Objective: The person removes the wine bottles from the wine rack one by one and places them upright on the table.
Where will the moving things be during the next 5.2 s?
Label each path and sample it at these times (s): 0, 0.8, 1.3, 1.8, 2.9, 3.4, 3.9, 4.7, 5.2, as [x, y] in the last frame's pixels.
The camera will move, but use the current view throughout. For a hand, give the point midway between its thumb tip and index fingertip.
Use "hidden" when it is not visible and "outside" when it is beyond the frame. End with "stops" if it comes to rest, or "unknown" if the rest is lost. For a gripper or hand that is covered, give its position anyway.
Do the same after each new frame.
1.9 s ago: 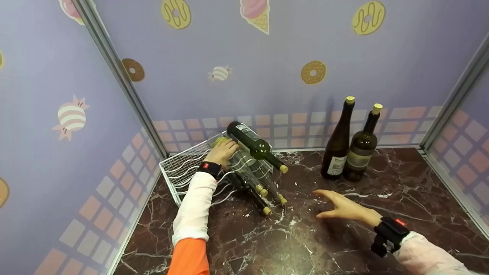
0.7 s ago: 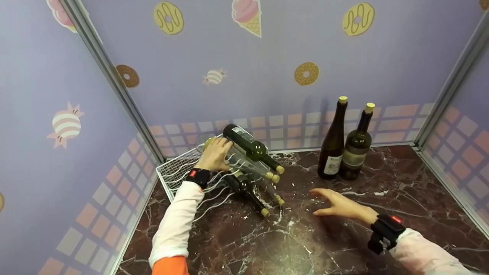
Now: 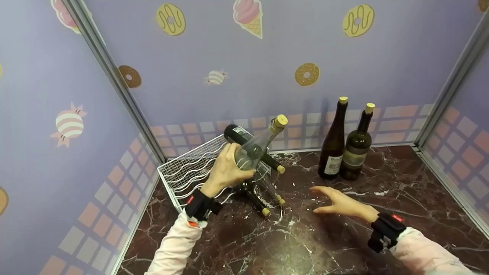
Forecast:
clear glass wine bottle: [253, 152] [268, 179] [280, 190] [285, 195] [298, 201] [301, 202] [305, 203] [308, 200] [320, 184]
left hand: [246, 159] [269, 184] [282, 195] [286, 198] [299, 200] [302, 202] [305, 204] [307, 203] [296, 202]
right hand: [310, 196] [311, 195] [311, 193] [310, 192] [299, 163] [291, 163] [293, 166] [298, 167] [316, 149]

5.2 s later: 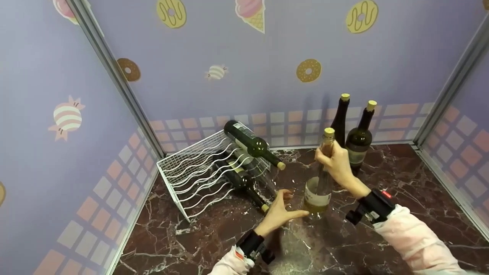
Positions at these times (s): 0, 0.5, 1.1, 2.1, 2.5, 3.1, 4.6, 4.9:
clear glass wine bottle: [320, 180] [320, 168] [315, 159] [309, 147] [310, 146] [311, 143] stops
left hand: [295, 198] [289, 202] [289, 204] [289, 205] [288, 206] [288, 208] [290, 207] [279, 196]
right hand: [317, 146] [319, 134] [314, 127] [307, 117] [307, 114] [308, 113] [312, 114] [303, 134]

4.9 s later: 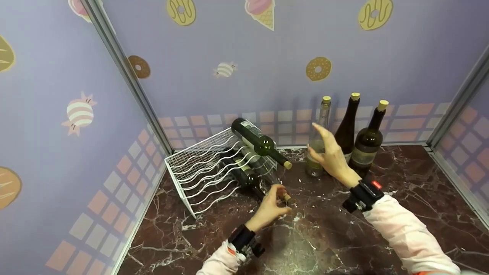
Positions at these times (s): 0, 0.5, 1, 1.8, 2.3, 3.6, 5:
dark green wine bottle: [260, 141] [260, 141] [260, 141] [261, 142] [260, 142] [259, 140] [289, 170]
left hand: [285, 195] [254, 156] [250, 141] [255, 136] [260, 140] [258, 138] [288, 167]
right hand: [310, 134] [303, 167] [309, 191] [314, 198] [314, 199] [314, 195] [317, 191]

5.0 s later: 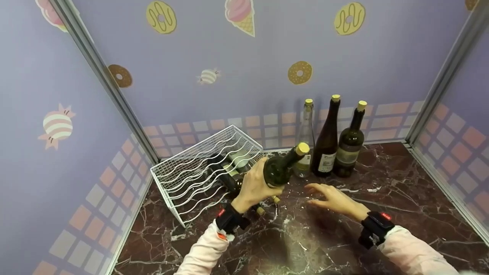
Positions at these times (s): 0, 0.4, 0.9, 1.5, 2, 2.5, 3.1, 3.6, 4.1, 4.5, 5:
dark green wine bottle: [275, 173] [280, 182] [290, 194] [291, 196] [293, 198] [295, 200] [296, 200] [301, 198] [322, 185] [341, 175] [353, 167]
left hand: [274, 170] [280, 179] [289, 189] [291, 191] [293, 194] [295, 194] [295, 194] [300, 193] [291, 192] [283, 194] [278, 195]
right hand: [305, 192] [305, 190] [304, 188] [301, 167] [291, 159] [283, 161] [286, 163] [292, 164] [316, 151] [337, 142] [352, 135]

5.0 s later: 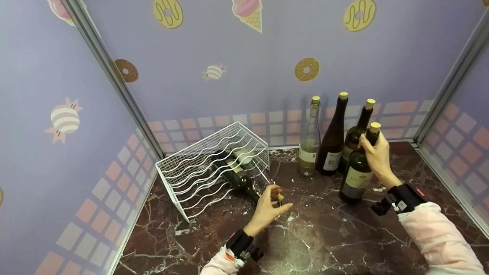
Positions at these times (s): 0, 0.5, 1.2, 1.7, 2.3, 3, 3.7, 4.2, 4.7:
left hand: [283, 193] [282, 193] [282, 196] [278, 193] [269, 185] [218, 162] [162, 178] [163, 182] [161, 182]
right hand: [359, 133] [365, 129] [367, 127] [388, 113] [330, 137] [298, 168] [292, 174] [280, 179] [268, 175]

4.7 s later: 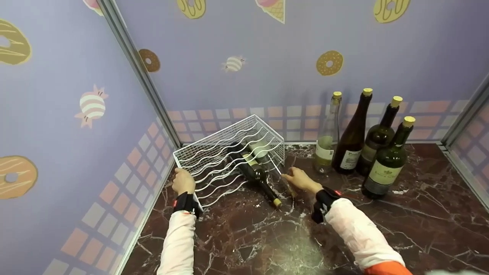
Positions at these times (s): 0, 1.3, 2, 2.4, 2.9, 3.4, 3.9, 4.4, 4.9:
clear glass wine bottle: [270, 164] [271, 164] [276, 168] [279, 170] [286, 172] [297, 174] [302, 179] [305, 181] [306, 181]
right hand: [282, 170] [284, 180] [288, 187] [292, 189] [304, 192] [320, 187] [330, 188] [335, 188] [336, 188]

